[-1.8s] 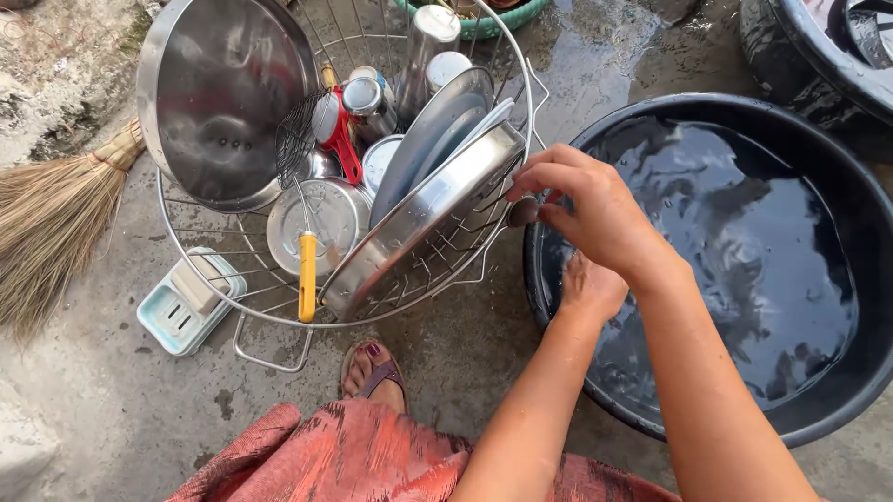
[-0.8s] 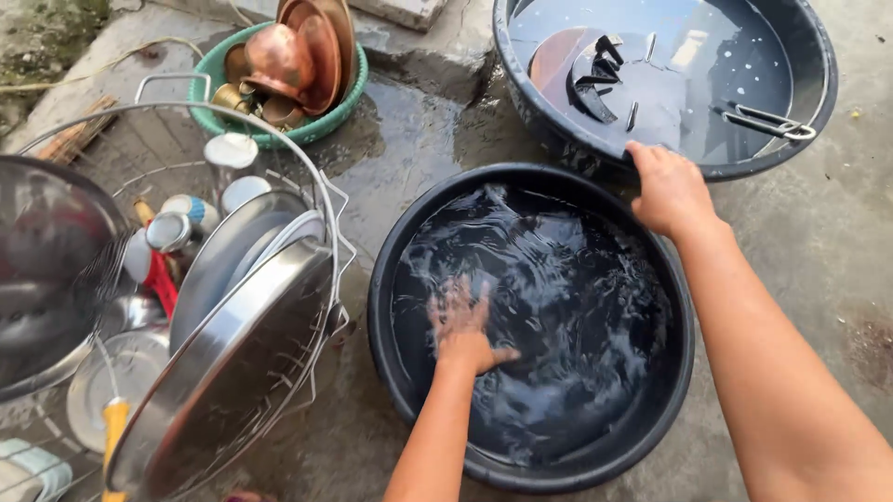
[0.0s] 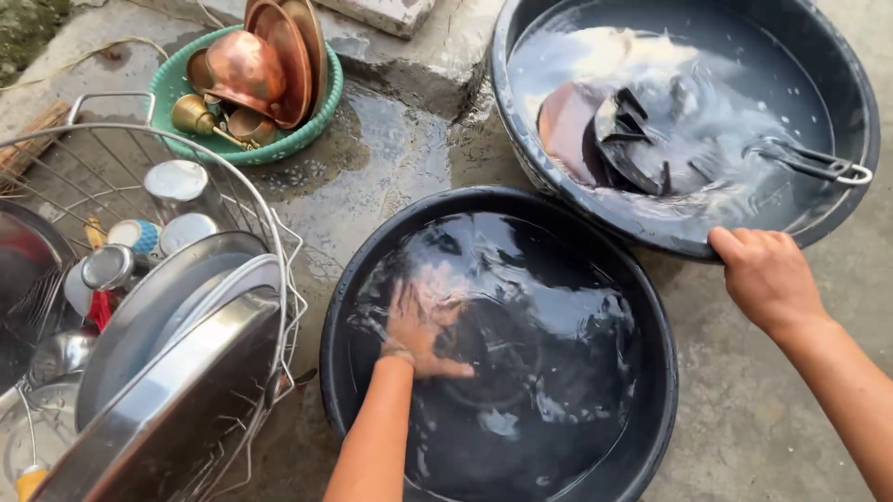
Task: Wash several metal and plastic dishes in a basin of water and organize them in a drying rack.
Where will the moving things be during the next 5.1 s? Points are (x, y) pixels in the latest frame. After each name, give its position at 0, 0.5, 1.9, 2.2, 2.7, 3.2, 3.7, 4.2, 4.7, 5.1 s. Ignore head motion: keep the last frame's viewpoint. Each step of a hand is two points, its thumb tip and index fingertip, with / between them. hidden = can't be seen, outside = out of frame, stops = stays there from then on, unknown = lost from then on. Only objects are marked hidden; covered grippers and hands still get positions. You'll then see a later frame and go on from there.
large dark plastic basin: (684, 112) (659, 99) stops
black stove burner grate: (639, 137) (639, 137) (623, 92) (634, 74) (678, 55) (676, 99) (663, 134) (563, 180) (467, 328) (470, 321)
black stove burner grate: (614, 160) (614, 160) (590, 94) (583, 69) (587, 85) (609, 109) (621, 119) (509, 217) (436, 348) hidden
left hand: (471, 377)/(464, 290) (507, 242)/(508, 222) (588, 115)/(576, 99) (588, 98)/(569, 95) (544, 64)/(559, 100) (616, 158)/(569, 131) (598, 95)/(598, 101) (457, 138)/(477, 151) (415, 280)/(422, 276) (527, 128)/(526, 118)
right hand: (733, 253)/(725, 251) (686, 228)/(677, 190) (611, 186)/(620, 139) (650, 168)/(654, 123) (671, 141)/(683, 135) (677, 189)/(647, 154) (645, 203)/(655, 129) (579, 275)/(545, 148) (511, 411)/(465, 323) (618, 163)/(593, 149)

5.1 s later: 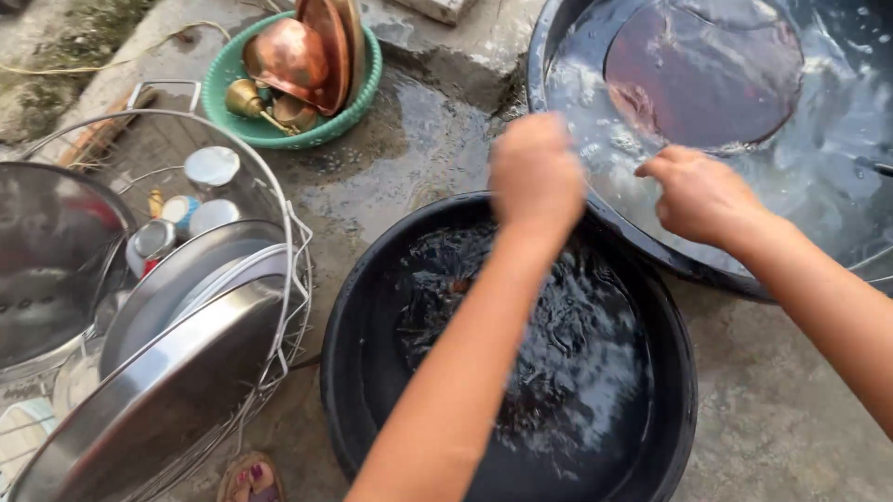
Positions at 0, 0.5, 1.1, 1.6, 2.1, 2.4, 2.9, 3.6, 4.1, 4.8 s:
black stove burner grate: (482, 357) (495, 331) (511, 301) stops
white and blue patterned cup: hidden hidden (633, 142) (633, 160) (669, 149) (604, 132) (610, 122) (576, 192) (540, 265) (511, 322)
small steel bowl: hidden hidden hidden hidden hidden hidden (629, 205) (639, 264) (654, 346) (588, 395)
left hand: (561, 156)/(560, 145) (634, 220)/(624, 202) (641, 199)/(638, 191) (646, 199)/(626, 193) (665, 120)/(653, 153) (597, 98)/(585, 116) (607, 90)/(589, 106) (635, 208)/(629, 190) (561, 260)/(520, 249) (649, 187)/(637, 153)
right hand: (667, 197)/(640, 179) (626, 226)/(615, 191) (682, 217)/(696, 208) (707, 264)/(713, 264) (663, 155)/(648, 168) (655, 166)/(633, 139) (619, 206)/(610, 190) (650, 195)/(658, 186) (616, 298)/(605, 302) (761, 253)/(781, 245)

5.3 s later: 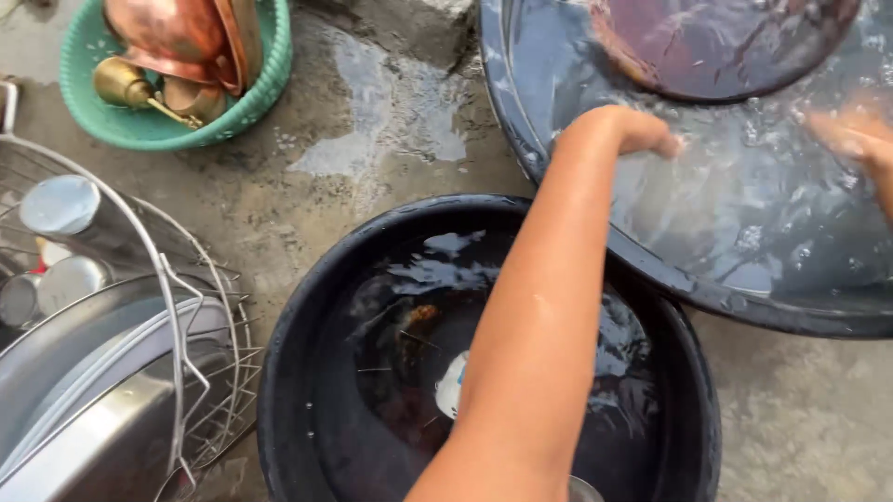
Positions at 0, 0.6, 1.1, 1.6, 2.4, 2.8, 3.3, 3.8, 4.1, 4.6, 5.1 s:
shallow steel dish: hidden (725, 175) (726, 138) (671, 164) (623, 174) (641, 194) (657, 223) (410, 446) (372, 474) (349, 399) (349, 399)
fluted steel plate: hidden (723, 165) (748, 119) (676, 155) (636, 160) (651, 182) (694, 166) (489, 428) (480, 463) (463, 491) (523, 326)
flat steel lid: hidden hidden hidden hidden hidden hidden (684, 180) (644, 246) (616, 294) (558, 391) (558, 391)
perforated steel skimmer: hidden hidden hidden hidden (546, 49) (595, 74) (673, 113) (640, 168) (639, 205) (451, 261) (410, 272)
left hand: (677, 152)/(641, 139) (679, 145)/(613, 121) (678, 118)/(658, 84) (617, 110)/(602, 116) (617, 141)/(597, 140) (622, 127)/(616, 150) (664, 101)/(667, 135) (414, 363)/(432, 304) (368, 418)/(397, 366) (432, 292)/(412, 239) (494, 291)/(471, 233)
right hand: (864, 184)/(845, 191) (752, 189)/(744, 188) (846, 184)/(815, 195) (856, 144)/(862, 120) (660, 213)/(672, 172) (675, 168)/(658, 178) (732, 166)/(711, 186) (561, 366)/(560, 326) (549, 423)/(557, 385) (522, 429)/(515, 379) (590, 328)/(586, 288)

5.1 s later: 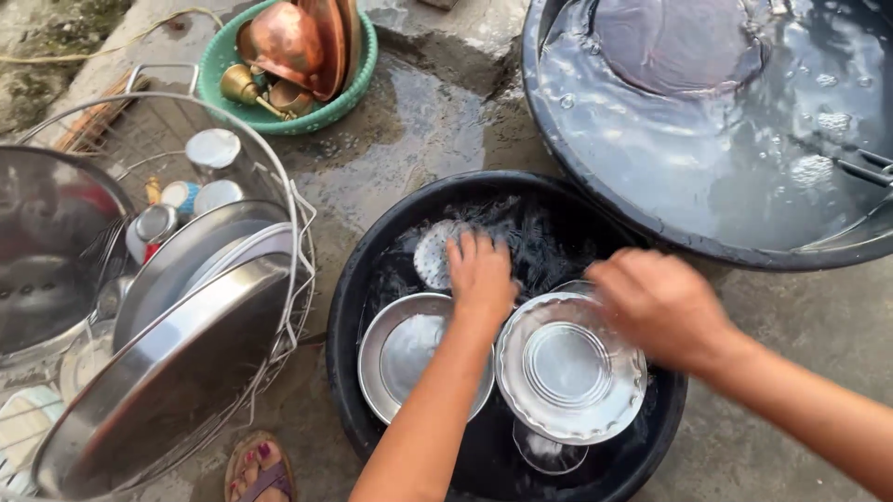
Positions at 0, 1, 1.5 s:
perforated steel skimmer: (453, 261) (469, 242) (469, 242)
flat pan with black handle: (858, 165) (714, 214) (664, 196)
left hand: (520, 281)/(502, 234) (645, 176)/(636, 134) (674, 203)/(689, 175)
right hand: (603, 298)/(599, 266) (756, 258)/(752, 222) (739, 315)/(742, 259)

